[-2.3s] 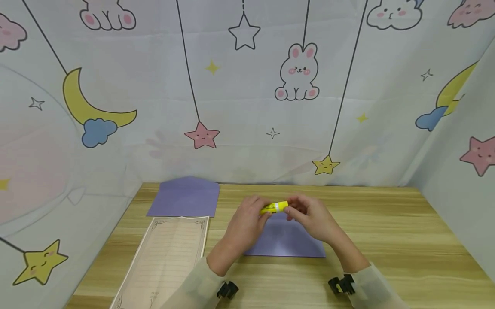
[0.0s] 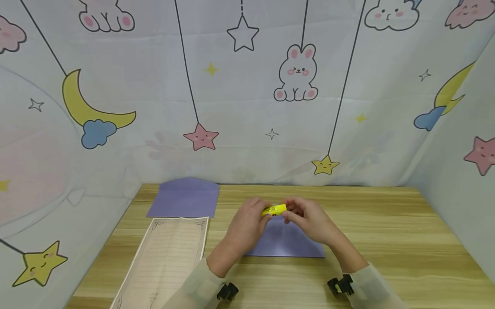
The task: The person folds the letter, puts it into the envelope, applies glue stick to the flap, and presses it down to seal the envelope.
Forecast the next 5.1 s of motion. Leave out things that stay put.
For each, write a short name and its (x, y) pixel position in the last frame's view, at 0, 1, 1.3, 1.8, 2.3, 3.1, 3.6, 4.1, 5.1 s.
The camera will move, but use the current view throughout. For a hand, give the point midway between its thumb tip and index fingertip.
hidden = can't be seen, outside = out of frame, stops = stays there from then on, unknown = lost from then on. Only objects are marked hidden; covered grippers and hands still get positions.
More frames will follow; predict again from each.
yellow glue stick: (271, 211) (270, 212) (267, 206) (267, 208) (272, 211) (279, 205) (304, 203) (333, 202) (349, 209)
left hand: (268, 211) (268, 213) (266, 206) (264, 206) (266, 208) (263, 199) (257, 202) (251, 208) (251, 210)
right hand: (276, 209) (275, 206) (273, 202) (268, 210) (267, 214) (275, 208) (298, 205) (325, 204) (344, 210)

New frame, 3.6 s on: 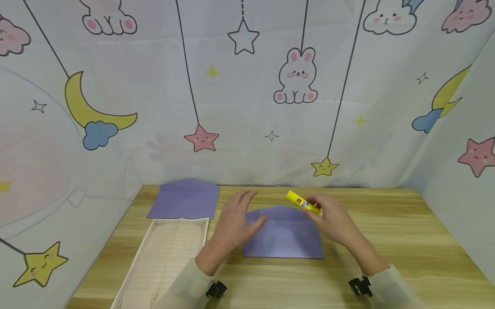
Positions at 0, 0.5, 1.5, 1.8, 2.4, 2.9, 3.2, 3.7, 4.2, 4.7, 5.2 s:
yellow glue stick: (304, 204) (333, 204) (348, 210) stops
left hand: (257, 203) (251, 209) (251, 211) (251, 212) (251, 213) (251, 213) (251, 212) (249, 207) (251, 209) (249, 213) (248, 219)
right hand: (298, 206) (325, 205) (343, 212) (344, 213) (345, 213) (344, 212) (339, 206) (311, 205) (299, 210) (300, 214) (301, 221)

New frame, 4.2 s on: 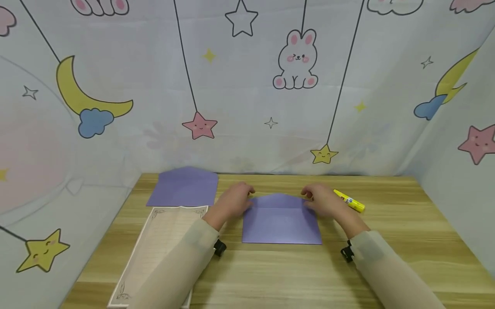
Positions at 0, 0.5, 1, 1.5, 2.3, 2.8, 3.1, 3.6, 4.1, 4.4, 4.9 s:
left hand: (250, 197) (248, 201) (247, 206) (246, 212) (272, 226) (275, 227) (276, 227) (269, 226) (261, 226) (263, 225) (274, 225)
right hand: (297, 198) (298, 201) (300, 209) (299, 213) (281, 224) (281, 225) (283, 225) (287, 225) (289, 224) (284, 224) (281, 225)

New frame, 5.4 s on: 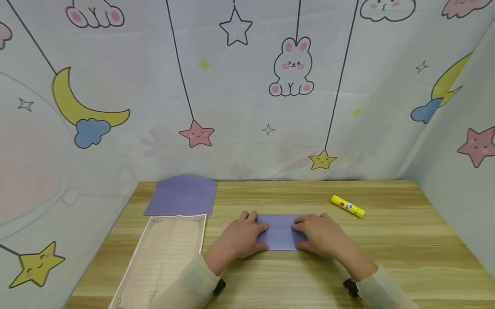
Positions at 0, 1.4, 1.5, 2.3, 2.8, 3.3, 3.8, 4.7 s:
purple envelope: (280, 232) (278, 211) (277, 208) (276, 199) (275, 198) (285, 197) stops
left hand: (264, 234) (248, 214) (248, 212) (246, 203) (246, 202) (231, 199) (180, 207) (153, 231)
right hand: (288, 235) (299, 215) (298, 212) (297, 204) (296, 201) (298, 201) (298, 209) (294, 214)

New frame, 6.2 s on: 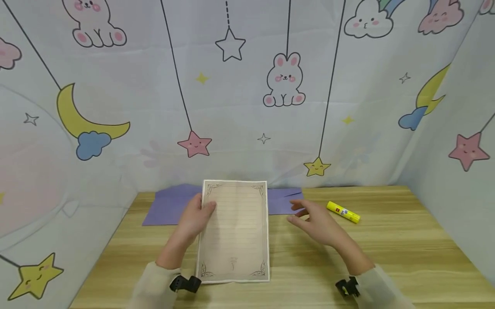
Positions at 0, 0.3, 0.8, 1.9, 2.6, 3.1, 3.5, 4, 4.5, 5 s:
cream letter paper with ornate border: (234, 229) (251, 226) (268, 227) (276, 215) (268, 217) (273, 224) (277, 242) (278, 237) (277, 218) (269, 217)
left hand: (211, 198) (226, 196) (241, 198) (255, 208) (247, 208) (245, 215) (259, 231) (264, 227) (257, 220) (251, 210)
right hand: (283, 208) (280, 208) (285, 205) (299, 190) (290, 206) (293, 204) (286, 211) (288, 207) (299, 198) (293, 201)

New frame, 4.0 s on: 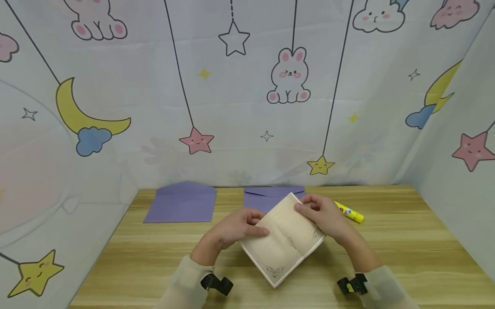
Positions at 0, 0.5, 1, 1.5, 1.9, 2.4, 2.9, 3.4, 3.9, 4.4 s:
cream letter paper with ornate border: (283, 238) (281, 219) (274, 217) (267, 217) (267, 211) (274, 220) (278, 221) (279, 215) (279, 217) (279, 223)
left hand: (267, 226) (260, 219) (253, 209) (251, 204) (250, 202) (267, 211) (275, 214) (262, 210) (263, 210) (273, 215)
right hand: (291, 206) (302, 197) (297, 200) (279, 228) (277, 230) (279, 208) (278, 214) (286, 209) (285, 211) (277, 216)

